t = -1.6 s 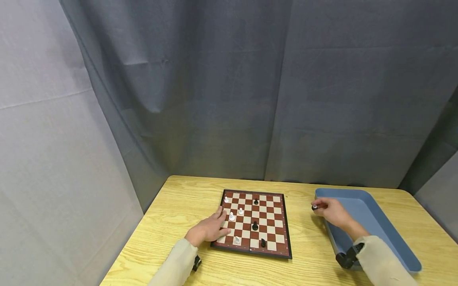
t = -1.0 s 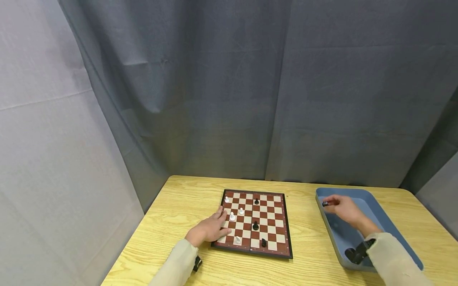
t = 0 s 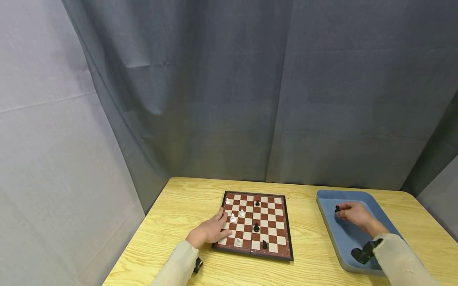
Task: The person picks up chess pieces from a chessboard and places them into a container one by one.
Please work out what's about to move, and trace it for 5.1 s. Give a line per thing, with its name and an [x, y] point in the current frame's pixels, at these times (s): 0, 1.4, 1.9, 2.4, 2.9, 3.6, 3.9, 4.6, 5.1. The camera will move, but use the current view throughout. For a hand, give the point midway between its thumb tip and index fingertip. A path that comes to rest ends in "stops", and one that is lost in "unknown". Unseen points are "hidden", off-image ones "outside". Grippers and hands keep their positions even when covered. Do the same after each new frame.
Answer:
small black chess piece: [338, 209] hidden [321, 202] stops
right hand: [341, 209] [313, 206] [296, 215] [283, 227] [275, 239] [267, 242] [267, 244] [268, 243] [272, 238]

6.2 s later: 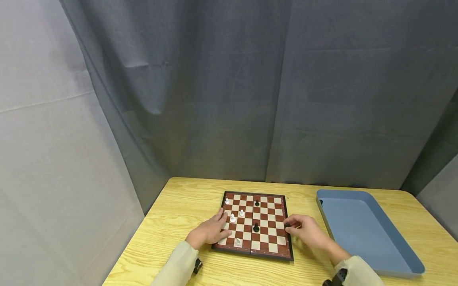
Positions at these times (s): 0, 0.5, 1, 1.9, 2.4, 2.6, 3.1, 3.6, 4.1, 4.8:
black chess knight: [287, 226] [293, 220] [300, 214] [313, 208] [320, 206] [322, 205] [327, 205] [334, 208] [333, 210] [336, 221]
right hand: [289, 223] [296, 220] [302, 215] [313, 209] [321, 207] [324, 205] [328, 206] [336, 210] [338, 210] [328, 204]

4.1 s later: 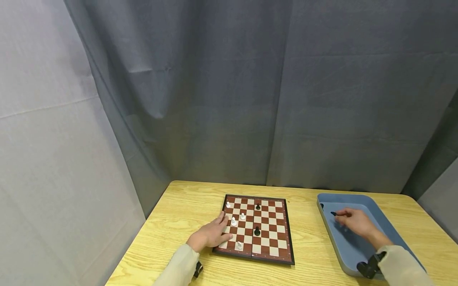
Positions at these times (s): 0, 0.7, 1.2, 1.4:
black chess knight: [334, 214] [337, 224] stops
right hand: [339, 214] [329, 207] [303, 210] unknown

